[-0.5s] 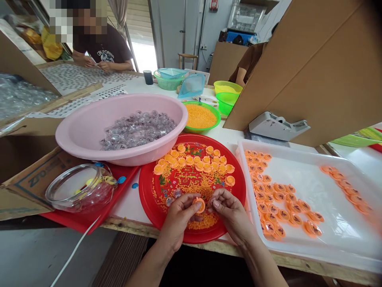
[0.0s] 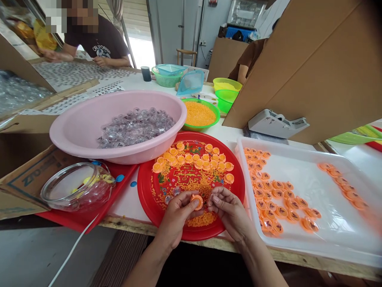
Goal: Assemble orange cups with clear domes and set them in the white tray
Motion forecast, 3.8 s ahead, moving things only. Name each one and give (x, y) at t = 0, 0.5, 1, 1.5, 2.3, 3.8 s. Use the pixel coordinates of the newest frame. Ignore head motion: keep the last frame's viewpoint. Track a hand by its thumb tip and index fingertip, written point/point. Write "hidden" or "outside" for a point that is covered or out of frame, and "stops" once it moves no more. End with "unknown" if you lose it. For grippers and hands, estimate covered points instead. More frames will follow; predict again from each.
orange plastic cup: (197, 203) (197, 202) (197, 202) (197, 202) (201, 204) (205, 211)
clear plastic dome: (211, 199) (212, 199) (209, 204) (209, 203) (202, 202) hidden
left hand: (201, 198)/(201, 196) (201, 199)/(200, 194) (201, 199)/(200, 194) (202, 199)/(200, 194) (204, 202)/(204, 195) (206, 217)/(207, 201)
right hand: (215, 198)/(214, 193) (214, 199)/(215, 194) (211, 203)/(214, 202) (211, 202)/(214, 201) (209, 205)/(211, 200) (207, 215)/(214, 215)

